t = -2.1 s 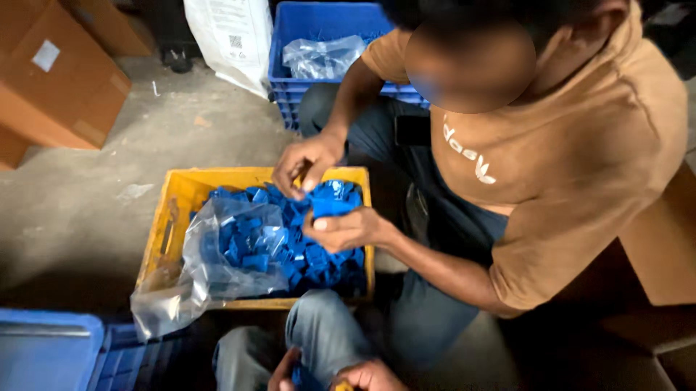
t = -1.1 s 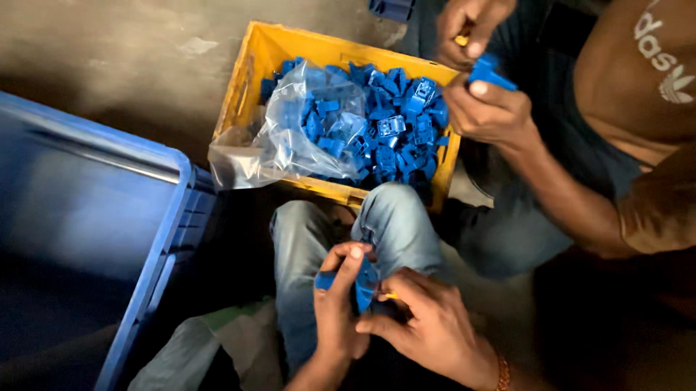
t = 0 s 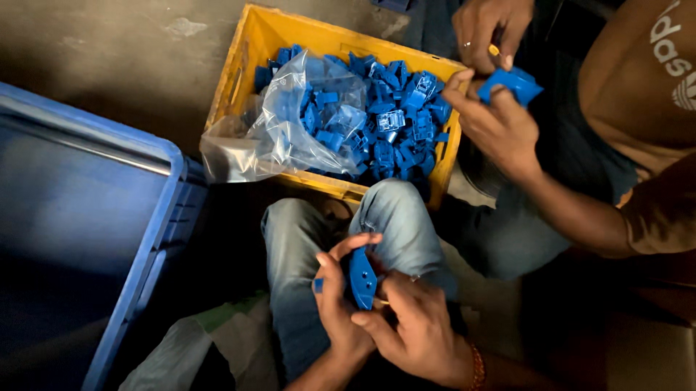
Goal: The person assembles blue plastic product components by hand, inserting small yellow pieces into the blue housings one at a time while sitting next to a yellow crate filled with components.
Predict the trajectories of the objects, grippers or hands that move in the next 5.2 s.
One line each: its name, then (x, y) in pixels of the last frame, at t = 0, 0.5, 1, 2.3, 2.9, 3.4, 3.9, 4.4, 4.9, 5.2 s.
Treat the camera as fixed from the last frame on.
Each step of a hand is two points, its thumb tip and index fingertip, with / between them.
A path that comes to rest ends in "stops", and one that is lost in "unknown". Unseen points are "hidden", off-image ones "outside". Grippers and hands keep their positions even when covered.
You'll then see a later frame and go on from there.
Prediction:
yellow utility knife: (384, 303) (388, 301) (393, 299) (392, 275) (396, 278) (392, 297) (391, 288) (390, 278) (385, 286) (390, 288)
left hand: (317, 257)/(367, 242) (318, 259)/(368, 241) (344, 247)/(373, 248) (353, 255)/(370, 272) (356, 257)/(374, 274) (354, 256)/(373, 271) (351, 254)/(373, 268) (348, 254)/(374, 262) (340, 251)/(373, 261) (340, 251)/(380, 262)
right hand: (354, 314)/(377, 302) (353, 317)/(382, 308) (366, 302)/(386, 300) (356, 334)/(393, 274) (358, 333)/(396, 278) (358, 328)/(394, 295) (358, 329)/(394, 293) (356, 326)/(386, 271) (356, 323)/(386, 278) (353, 325)/(388, 287)

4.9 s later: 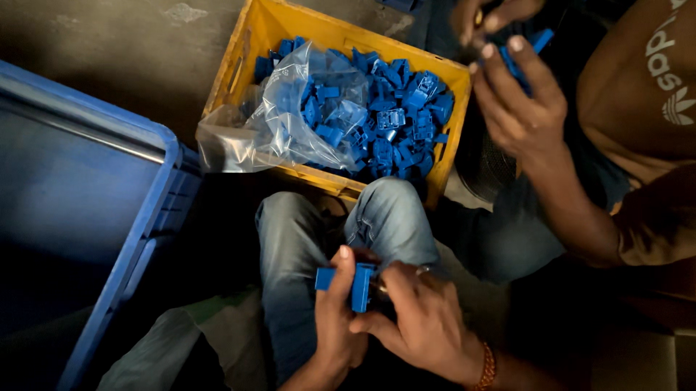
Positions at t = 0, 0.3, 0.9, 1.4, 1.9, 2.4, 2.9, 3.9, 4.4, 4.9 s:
blue plastic housing: (352, 285) (356, 283) (352, 279) (347, 276) (343, 270) (342, 269) (347, 281) (345, 288) stops
yellow utility knife: (384, 289) (389, 290) (398, 293) (410, 322) (412, 268) (397, 276) (405, 281) (377, 281) (379, 280) (380, 287)
left hand: (340, 251)/(372, 263) (340, 250)/(378, 263) (343, 249)/(366, 260) (338, 246)/(358, 263) (339, 249)/(348, 245) (353, 256)/(348, 246) (355, 262)/(359, 255) (344, 256)/(363, 262) (343, 252)/(365, 263) (337, 250)/(366, 264)
right hand: (353, 325)/(384, 281) (351, 326)/(387, 290) (361, 310)/(382, 297) (374, 294)/(372, 281) (386, 274)/(391, 257) (370, 288)/(371, 278) (378, 290)/(382, 288) (381, 282)/(381, 277) (382, 286)/(384, 283) (387, 288)/(384, 287)

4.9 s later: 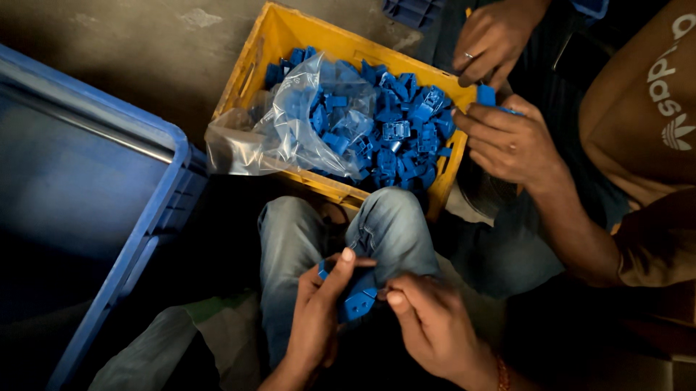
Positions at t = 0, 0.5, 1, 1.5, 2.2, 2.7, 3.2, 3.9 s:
blue plastic housing: (353, 293) (356, 293) (361, 309) (360, 314) (361, 314) (357, 307) (350, 295) (350, 294)
yellow utility knife: (385, 292) (398, 300) (411, 308) (423, 289) (425, 285) (404, 300) (407, 270) (383, 287)
left hand: (344, 254)/(372, 269) (347, 254)/(372, 269) (353, 260)/(378, 287) (360, 263)/(377, 298) (361, 264)/(371, 303) (347, 257)/(371, 289) (330, 248)/(367, 276) (345, 261)/(364, 276)
right hand: (392, 293)/(389, 293) (389, 312)/(386, 334) (370, 341)/(409, 308) (365, 341)/(391, 293) (367, 342)/(398, 307) (372, 329)/(385, 292) (397, 287)/(392, 265) (387, 291)/(386, 277)

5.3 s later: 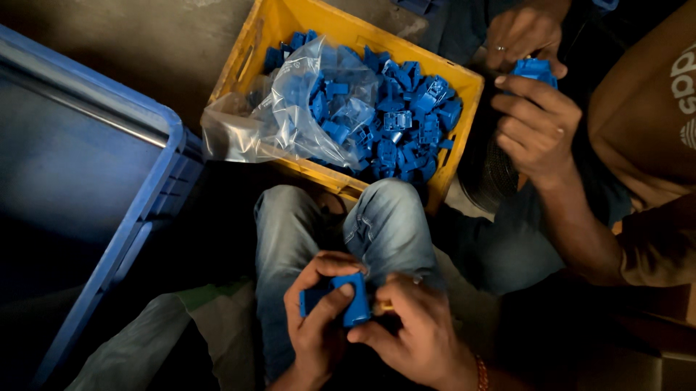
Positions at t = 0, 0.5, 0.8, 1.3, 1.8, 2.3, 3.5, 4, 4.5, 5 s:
blue plastic housing: (343, 299) (340, 301) (340, 302) (338, 295) (337, 287) (343, 302) (349, 321) (339, 290) (349, 295) (355, 300)
yellow utility knife: (384, 307) (377, 308) (376, 321) (398, 334) (391, 279) (398, 304) (410, 287) (392, 272) (417, 294) (419, 290)
left hand: (344, 296)/(358, 274) (341, 295)/(355, 273) (339, 294)/(357, 272) (339, 287)/(349, 269) (329, 266)/(347, 242) (345, 263)/(361, 287) (356, 273)/(362, 321) (337, 255)/(355, 274) (350, 259)/(368, 285) (355, 262)/(360, 304)
right hand: (351, 335)/(380, 312) (350, 337)/(370, 308) (343, 336)/(374, 321) (367, 315)/(376, 306) (388, 294)/(383, 271) (368, 336)/(391, 301) (360, 352)/(387, 308) (390, 284)/(384, 278) (349, 340)/(386, 302) (350, 339)/(387, 301)

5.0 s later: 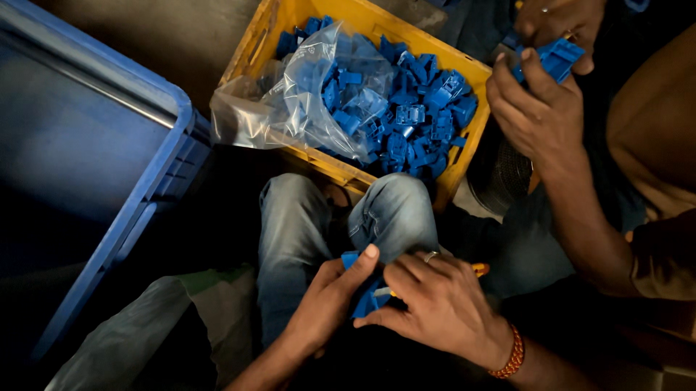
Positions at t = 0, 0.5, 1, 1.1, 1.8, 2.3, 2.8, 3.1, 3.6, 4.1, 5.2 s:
blue plastic housing: (367, 288) (366, 287) (357, 270) (355, 265) (359, 265) (361, 266) (364, 270) (363, 269) (376, 267) (377, 272) (371, 266)
yellow utility knife: (433, 280) (432, 280) (407, 280) (399, 273) (390, 283) (391, 280) (412, 313) (391, 292) (406, 299) (408, 296) (422, 298)
left hand: (368, 249)/(371, 292) (367, 250)/(370, 289) (343, 234)/(373, 254) (341, 233)/(371, 249) (346, 234)/(377, 243) (341, 236)/(374, 239) (340, 241)/(377, 242) (335, 240)/(375, 241) (363, 259)/(378, 223) (374, 279)/(381, 232) (366, 268)/(372, 227)
right hand: (362, 325)/(400, 289) (366, 321)/(400, 288) (384, 299)/(396, 274) (399, 286)/(392, 269) (392, 288)/(392, 277) (391, 281)/(393, 269) (401, 292)/(384, 311) (392, 295)/(390, 286) (366, 330)/(404, 315) (370, 321)/(398, 307) (382, 310)/(399, 294)

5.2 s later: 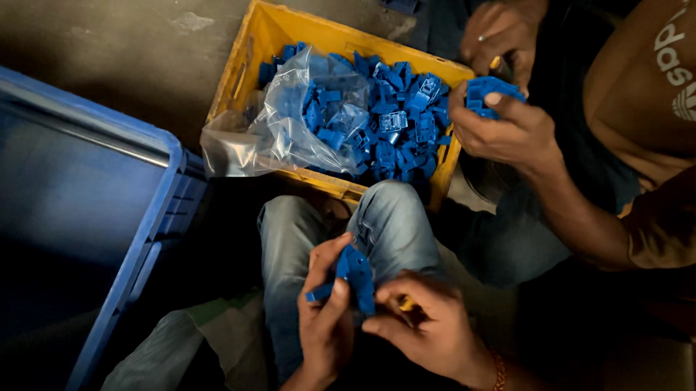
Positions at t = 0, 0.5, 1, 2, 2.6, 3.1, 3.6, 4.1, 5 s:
blue plastic housing: (350, 279) (352, 284) (346, 285) (342, 303) (338, 289) (336, 299) (364, 291) (369, 278) (341, 289)
yellow utility knife: (406, 303) (407, 333) (416, 320) (402, 316) (397, 279) (398, 289) (404, 280) (414, 286) (394, 278)
left hand: (342, 282)/(349, 240) (344, 264)/(350, 240) (335, 267)/(343, 241) (311, 262)/(355, 249) (316, 253)/(347, 245) (320, 254)/(348, 266) (326, 246)/(371, 254) (368, 271)/(368, 250) (352, 262)/(352, 269)
right hand: (368, 321)/(383, 303) (366, 312)/(373, 300) (375, 322)/(385, 304) (371, 353)/(366, 288) (404, 281)/(380, 270) (377, 307)/(374, 282) (376, 295)/(377, 288) (397, 276)/(395, 276) (395, 286)/(380, 281)

